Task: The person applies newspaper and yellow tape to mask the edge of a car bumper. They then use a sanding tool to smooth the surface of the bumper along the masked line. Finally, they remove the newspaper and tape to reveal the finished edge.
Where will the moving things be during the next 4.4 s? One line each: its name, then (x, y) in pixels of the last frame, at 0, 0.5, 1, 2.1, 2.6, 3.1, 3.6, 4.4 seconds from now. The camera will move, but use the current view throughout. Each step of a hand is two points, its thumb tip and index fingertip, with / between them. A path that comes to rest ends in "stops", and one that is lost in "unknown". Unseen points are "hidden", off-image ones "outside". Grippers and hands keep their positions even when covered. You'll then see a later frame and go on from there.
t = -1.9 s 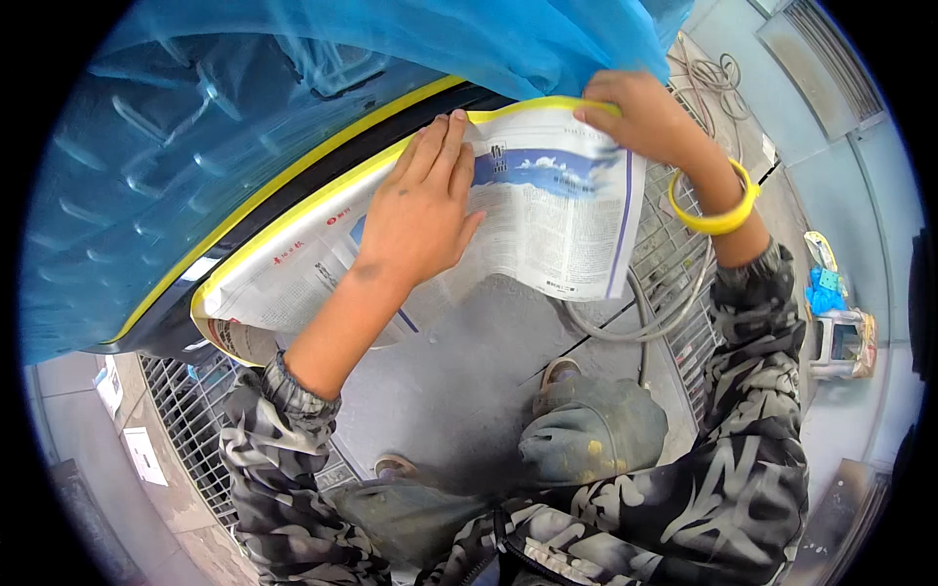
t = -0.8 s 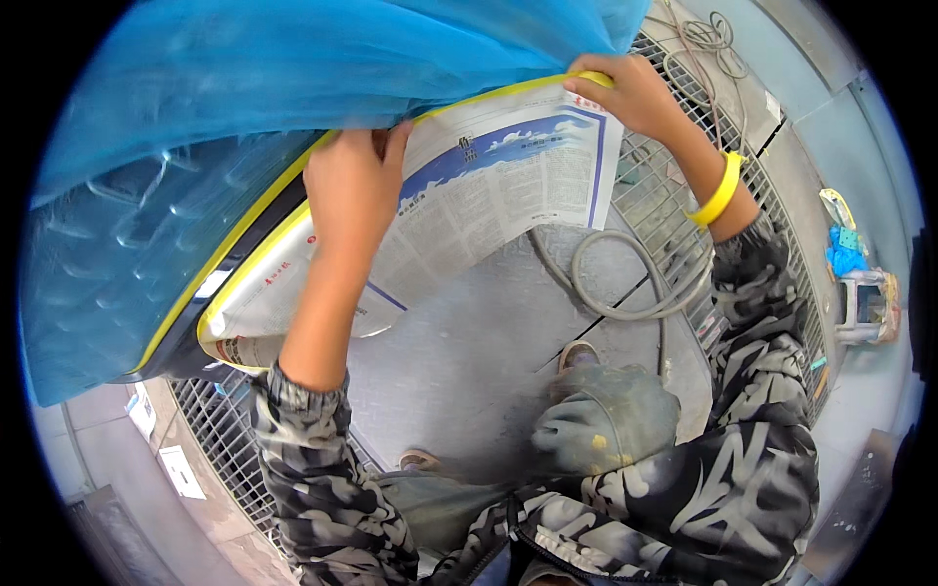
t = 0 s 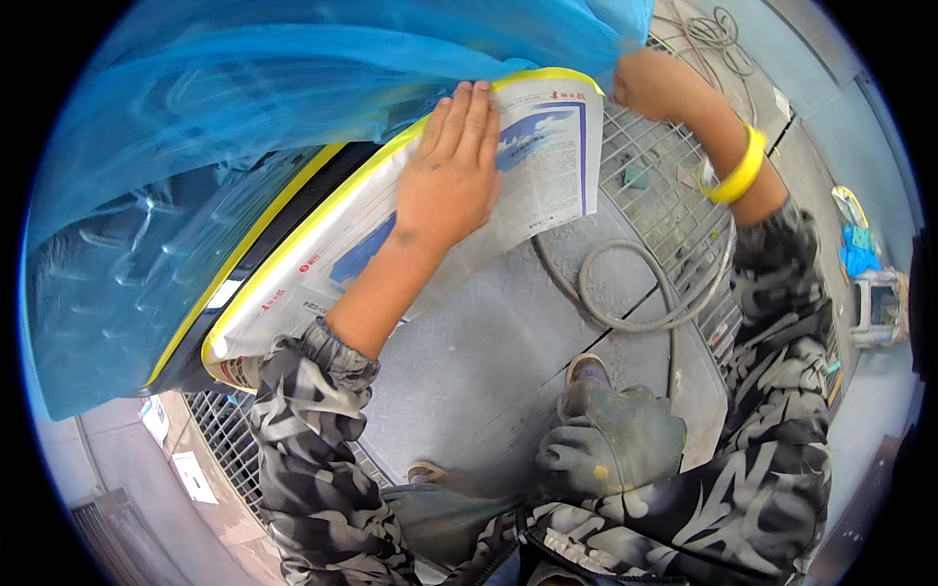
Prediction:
newspaper sheet with yellow taped edge: (403, 220) (416, 212) (309, 287) (258, 363) (320, 334) (336, 335) (347, 342) (328, 351)
yellow masking tape roll: (736, 166) (710, 190) (708, 209) (296, 335) (321, 306) (332, 301) (330, 320) (324, 315)
blue plastic sheeting: (293, 103) (200, 137) stops
left hand: (495, 170)/(492, 107) (523, 130)/(532, 86) (398, 291)/(390, 246) (227, 337)/(226, 332) (347, 325)/(356, 326) (353, 306)/(369, 308) (363, 307)/(379, 311) (326, 323)/(344, 335)
right hand: (618, 96)/(630, 92) (576, 79)/(569, 57) (559, 161)/(572, 152) (291, 262)/(254, 268) (334, 250)/(303, 250) (350, 251)/(322, 255) (355, 263)/(327, 265) (344, 258)/(322, 265)

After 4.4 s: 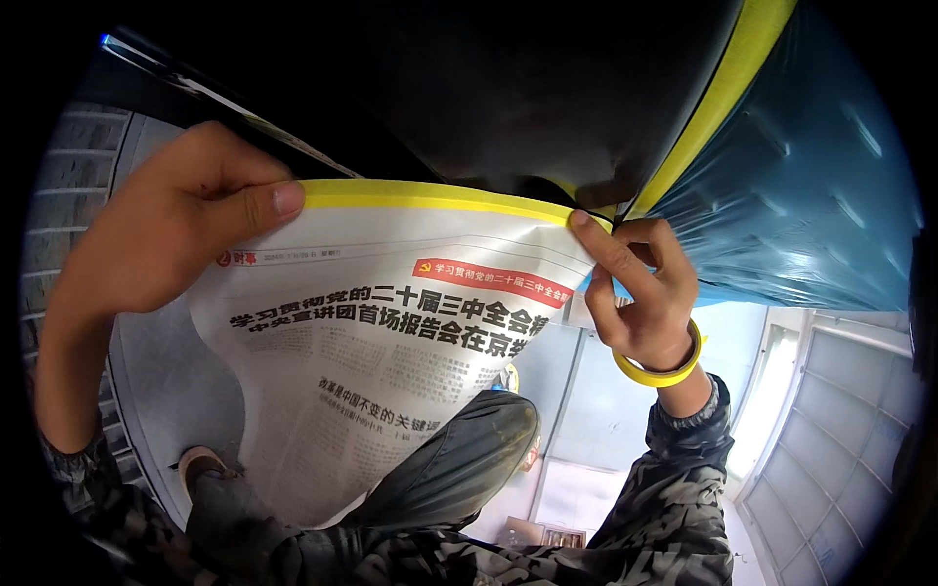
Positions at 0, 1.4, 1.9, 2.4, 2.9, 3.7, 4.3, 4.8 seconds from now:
newspaper sheet with yellow taped edge: (388, 330) (422, 337) (421, 341) (420, 334) (408, 346) (414, 347) (408, 345) (407, 332)
yellow masking tape roll: (658, 357) (645, 342) (651, 347) (646, 335) (644, 333) (628, 346) (635, 342) (616, 341)
left hand: (303, 195)/(270, 248) (387, 305)/(378, 328) (391, 283)/(377, 318) (394, 283)/(379, 317) (390, 280)/(368, 315) (394, 296)/(381, 328) (387, 287)/(366, 321) (388, 261)/(367, 284)
right hand: (607, 271)/(582, 223) (594, 272)/(550, 223) (583, 276)/(536, 226) (563, 271)/(513, 229) (548, 279)/(501, 242) (543, 295)/(487, 243) (539, 297)/(500, 244) (529, 286)/(490, 240)

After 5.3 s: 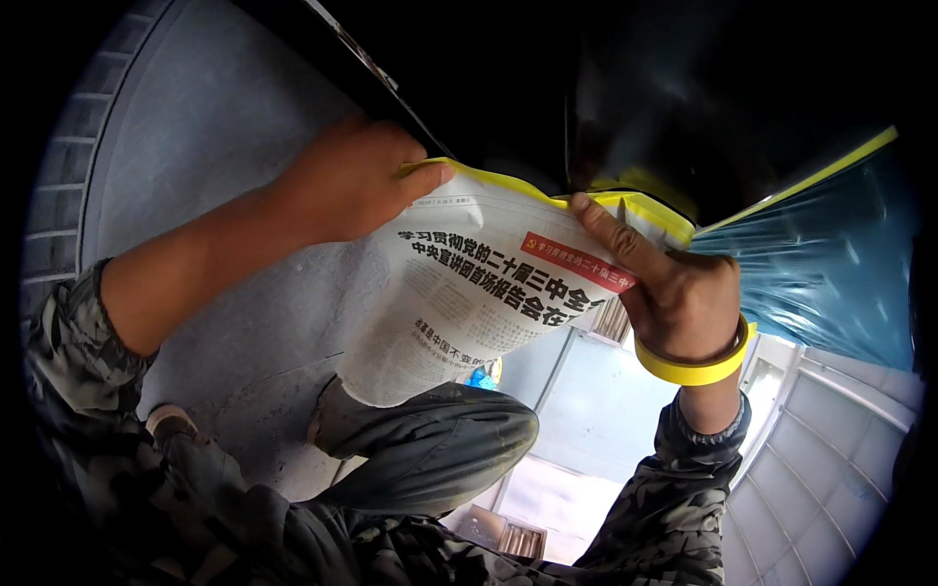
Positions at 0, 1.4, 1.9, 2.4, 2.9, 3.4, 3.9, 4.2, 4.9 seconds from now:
newspaper sheet with yellow taped edge: (476, 278) (454, 295) (456, 310) (445, 310) (448, 293) (451, 287) (433, 277) (455, 265) (489, 210)
yellow masking tape roll: (692, 357) (690, 352) (690, 344) (688, 343) (681, 331) (680, 330) (673, 324) (635, 334) (537, 442)
left hand: (448, 177)/(410, 188) (494, 166)/(475, 148) (479, 239)/(526, 165) (451, 218)/(507, 169) (428, 169)/(413, 176) (441, 176)/(443, 165) (446, 188)/(463, 156) (466, 161)/(468, 136) (447, 113)/(454, 149)
right hand: (608, 266)/(591, 210) (604, 262)/(587, 201) (613, 254)/(582, 193) (605, 254)/(580, 199) (590, 246)/(582, 193) (596, 240)/(576, 191) (590, 235)/(572, 188) (575, 246)/(580, 176) (493, 387)/(534, 334)

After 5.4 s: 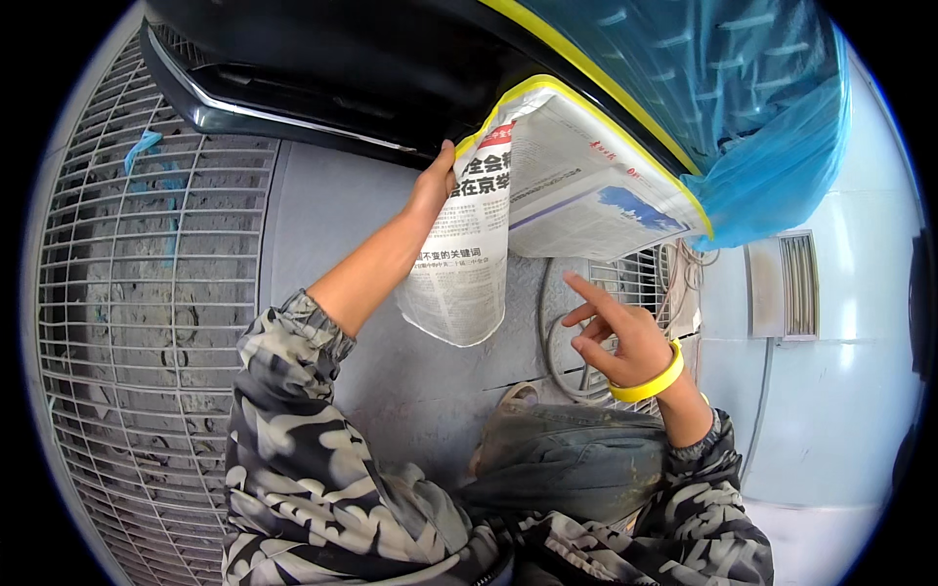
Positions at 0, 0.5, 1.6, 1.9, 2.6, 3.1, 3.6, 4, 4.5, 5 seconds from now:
newspaper sheet with yellow taped edge: (542, 198) (537, 197) (580, 177) (579, 163) (575, 173) (580, 149) (592, 146) (586, 151) (596, 153) (580, 164)
yellow masking tape roll: (646, 375) (616, 346) (663, 288) (636, 307) (630, 262) (650, 265) (652, 263) (633, 269) (618, 261) (620, 343)
left hand: (449, 143)/(491, 158) (445, 135)/(489, 156) (558, 197)/(533, 200) (552, 216)/(570, 198) (376, 505)/(368, 497) (502, 311)/(504, 301) (563, 208)/(561, 188) (570, 202)/(570, 187) (576, 209)/(567, 216) (573, 211)/(583, 199)
right hand: (579, 345)/(570, 275) (550, 318)/(538, 262) (645, 228)/(632, 223) (603, 245)/(596, 216) (602, 202)/(603, 178) (622, 204)/(626, 178) (625, 201)/(632, 185) (590, 209)/(617, 181) (595, 213)/(603, 189) (582, 324)/(572, 310)

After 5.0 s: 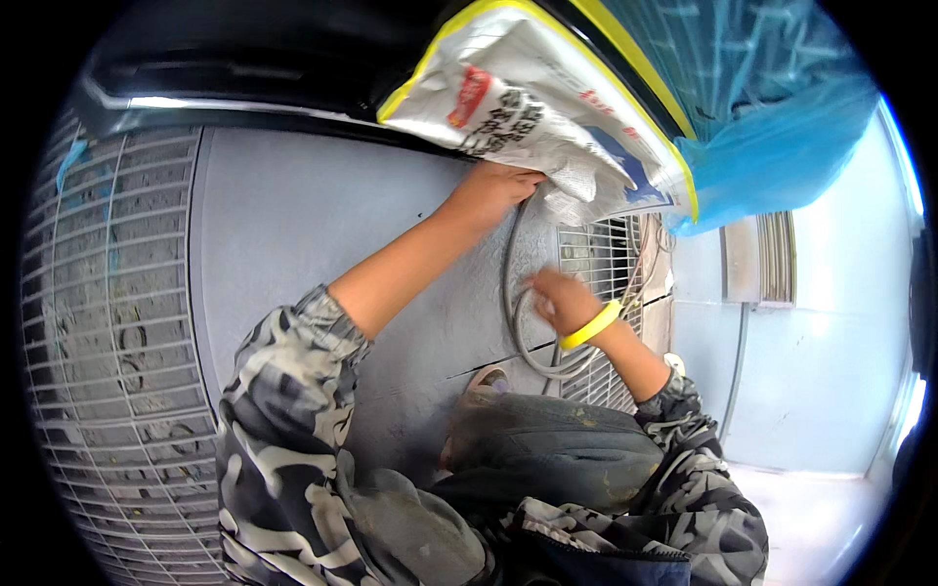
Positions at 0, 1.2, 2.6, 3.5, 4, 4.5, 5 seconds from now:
yellow masking tape roll: (591, 325) (468, 237) (490, 158) (610, 241) (615, 203) (606, 212) (639, 196)
left hand: (534, 179)/(546, 164) (456, 213)/(458, 190) (391, 83)/(382, 79) (355, 94)/(344, 97) (530, 158)/(526, 150) (567, 158)/(550, 165) (601, 169)/(589, 169)
right hand: (547, 304)/(535, 289) (479, 279)/(458, 237) (468, 159)/(474, 147) (601, 252)/(608, 237) (601, 196)/(600, 190) (588, 225)/(604, 204) (633, 183)/(638, 172)

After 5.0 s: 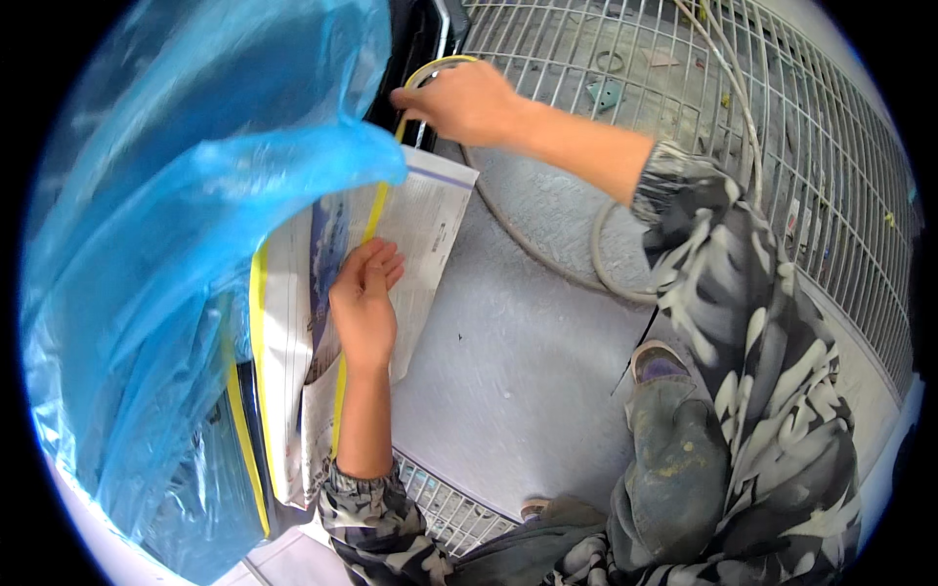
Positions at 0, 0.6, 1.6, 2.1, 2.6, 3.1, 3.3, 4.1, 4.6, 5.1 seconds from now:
yellow masking tape roll: (443, 88) (429, 93) (510, 146) (464, 353) (394, 466) (391, 451) (395, 431) (393, 415) (392, 407) (399, 395)
left hand: (371, 258)/(384, 245) (384, 160)/(375, 139) (420, 157)/(392, 118) (461, 441)/(456, 423) (397, 468)/(403, 471) (328, 460)/(339, 458) (332, 442)/(345, 438) (345, 449)/(325, 438) (344, 449)/(321, 430) (334, 444)/(330, 435)
right hand: (412, 118)/(397, 103) (398, 124)/(405, 117) (500, 119)/(491, 122) (474, 373)/(448, 354) (419, 472)/(368, 467) (390, 460)/(368, 433) (394, 440)/(378, 416) (391, 423)/(375, 402) (388, 416)/(375, 393) (401, 404)/(376, 383)

